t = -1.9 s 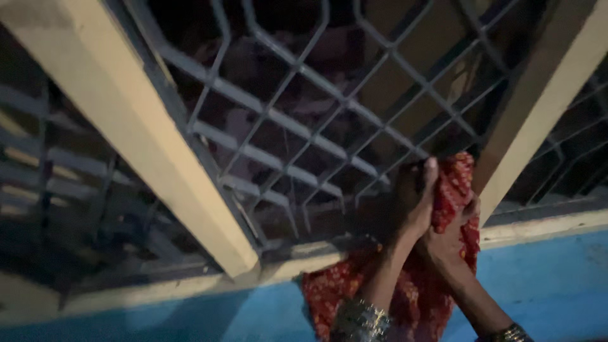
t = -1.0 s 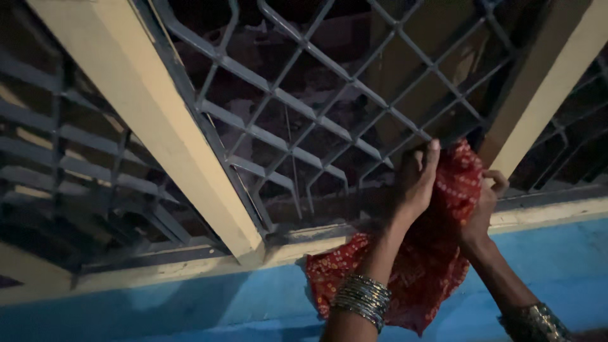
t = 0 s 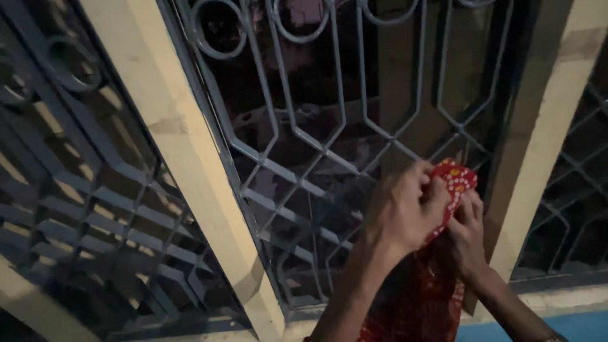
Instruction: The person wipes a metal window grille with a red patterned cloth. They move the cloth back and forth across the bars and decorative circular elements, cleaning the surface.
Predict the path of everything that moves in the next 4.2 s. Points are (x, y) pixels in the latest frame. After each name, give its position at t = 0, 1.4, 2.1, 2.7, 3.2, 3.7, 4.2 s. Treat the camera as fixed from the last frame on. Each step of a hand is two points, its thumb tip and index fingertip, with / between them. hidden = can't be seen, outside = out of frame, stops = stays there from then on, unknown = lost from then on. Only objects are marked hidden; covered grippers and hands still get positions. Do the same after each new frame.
red patterned cloth: (429, 271) (417, 222) (405, 194) (401, 192) (410, 226) (315, 153) (365, 175)
left hand: (445, 182)/(433, 170) (426, 101)/(413, 58) (383, 26)/(380, 30) outside/(421, 24) (403, 113)/(381, 65) (374, 79)/(339, 42) (376, 32)/(376, 62)
right hand: (435, 215)/(436, 196) (437, 91)/(445, 57) (417, 98)/(421, 68) (412, 117)/(425, 77) (447, 106)/(441, 73) (448, 106)/(451, 71) (441, 137)/(446, 88)

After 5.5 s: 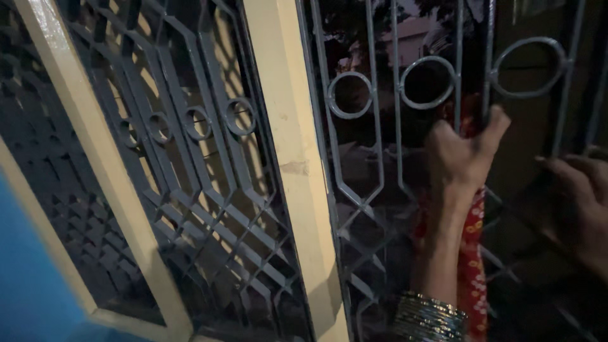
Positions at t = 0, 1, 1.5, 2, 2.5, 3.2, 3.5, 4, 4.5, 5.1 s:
red patterned cloth: (468, 242) (474, 223) (524, 139) (478, 231) (461, 225) (467, 245) (494, 223) (511, 256) (526, 249) (527, 258)
left hand: (504, 111)/(485, 144) (359, 147)/(344, 151) (387, 142)/(369, 124) (426, 120)/(385, 113) (401, 129)/(404, 146) (457, 141)/(447, 102) (539, 107)/(514, 64) (507, 148)/(491, 115) (513, 155)/(498, 137) (509, 131)/(488, 112)
right hand: (538, 212)/(549, 165) (444, 200)/(446, 169) (450, 132)/(454, 88) (471, 176)/(492, 135) (485, 170)/(504, 140) (468, 169)/(500, 138) (537, 124)/(522, 118) (515, 154)/(508, 140) (558, 138)/(548, 139) (517, 140)/(538, 134)

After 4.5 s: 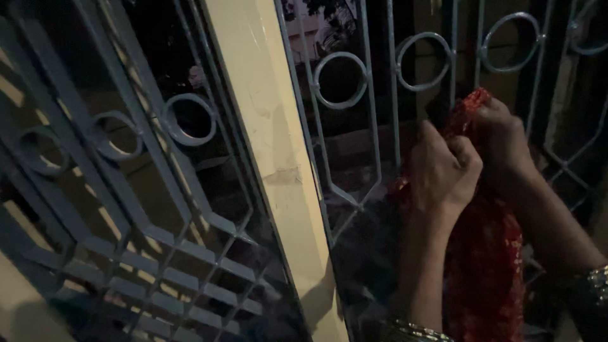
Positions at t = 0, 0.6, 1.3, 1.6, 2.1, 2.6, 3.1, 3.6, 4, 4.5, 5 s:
red patterned cloth: (478, 228) (480, 236) (475, 241) (507, 243) (519, 182) (499, 183) (490, 214) (501, 195) (517, 214) (501, 206) (496, 198)
left hand: (455, 139)/(433, 124) (450, 116)/(422, 100) (453, 154)/(434, 113) (493, 196)/(489, 153) (468, 78)/(468, 42) (459, 97)/(463, 60) (452, 103)/(460, 61) (461, 99)/(473, 53) (467, 95)/(486, 54) (477, 94)/(498, 53) (470, 86)/(489, 51)
right hand: (478, 118)/(470, 120) (443, 124)/(457, 117) (453, 158)/(457, 149) (499, 201)/(495, 176) (511, 93)/(530, 60) (498, 88)/(507, 70) (480, 141)/(512, 111) (491, 102)/(518, 71) (527, 149)/(540, 132) (484, 139)/(491, 128) (481, 111)/(484, 102)

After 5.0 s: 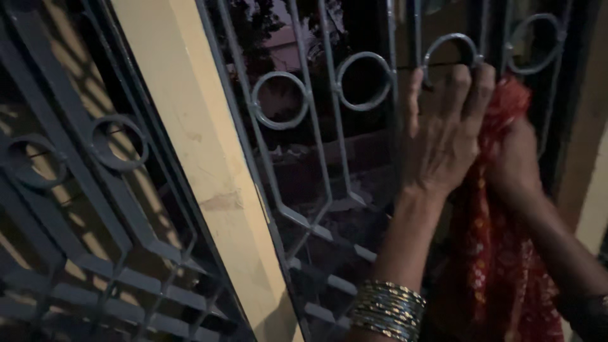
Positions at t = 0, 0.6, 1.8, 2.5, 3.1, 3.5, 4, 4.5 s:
red patterned cloth: (499, 223) (509, 212) (553, 216) (556, 199) (530, 210) (519, 219) (498, 199) (524, 199)
left hand: (465, 105)/(484, 67) (466, 101)/(483, 60) (478, 72)/(486, 23) (474, 86)/(475, 32) (465, 83)/(460, 34) (452, 95)/(463, 24) (447, 81)/(455, 53) (448, 97)/(465, 56)
right hand: (478, 130)/(481, 120) (479, 122)/(499, 83) (534, 84)/(541, 74) (555, 95)/(558, 71) (551, 101)/(529, 82) (494, 95)/(506, 63) (503, 66)/(492, 76) (516, 119)/(502, 97)

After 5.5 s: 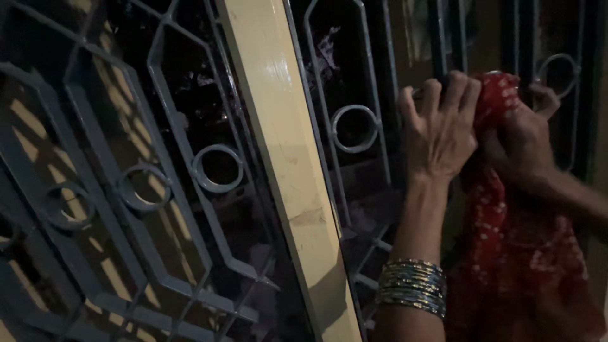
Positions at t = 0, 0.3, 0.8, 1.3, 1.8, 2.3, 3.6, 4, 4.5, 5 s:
red patterned cloth: (513, 219) (538, 210) (506, 219) (533, 191) (510, 222) (498, 205) (489, 195) (486, 230) (471, 214) (445, 201)
left hand: (457, 107)/(465, 86) (454, 116)/(466, 87) (453, 105)/(462, 75) (397, 117)/(403, 71) (405, 100)/(410, 66) (413, 103)/(408, 70) (414, 120)/(415, 86) (424, 118)/(432, 78) (387, 116)/(395, 68) (390, 127)/(402, 68)
right hand: (492, 132)/(490, 119) (505, 139)/(492, 114) (489, 153)/(487, 133) (471, 125)/(467, 99) (444, 127)/(451, 110) (467, 117)/(447, 98) (450, 113)/(442, 99) (478, 182)/(467, 162) (396, 133)/(389, 85) (399, 125)/(387, 96)

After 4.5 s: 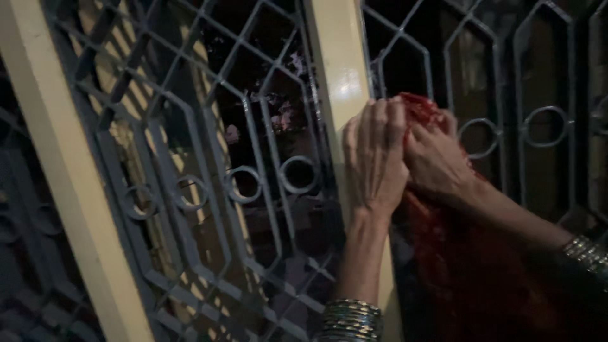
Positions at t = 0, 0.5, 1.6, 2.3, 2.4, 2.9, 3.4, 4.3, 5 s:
red patterned cloth: (465, 237) (448, 223) (466, 260) (485, 323) (495, 326) (455, 263) (445, 235) (421, 269) (419, 283)
left hand: (394, 141)/(398, 102) (398, 151)/(407, 101) (441, 150)/(430, 121) (460, 225)/(464, 190) (467, 251)/(465, 214) (410, 219)/(403, 199) (456, 192)/(425, 176) (435, 219)/(408, 197) (447, 253)/(434, 229)
right hand: (403, 157)/(397, 115) (410, 149)/(400, 123) (434, 184)/(429, 167) (457, 263)/(448, 236) (463, 254)/(449, 233) (418, 185)/(418, 155) (478, 251)/(471, 221) (440, 225)/(440, 197) (447, 242)/(442, 210)

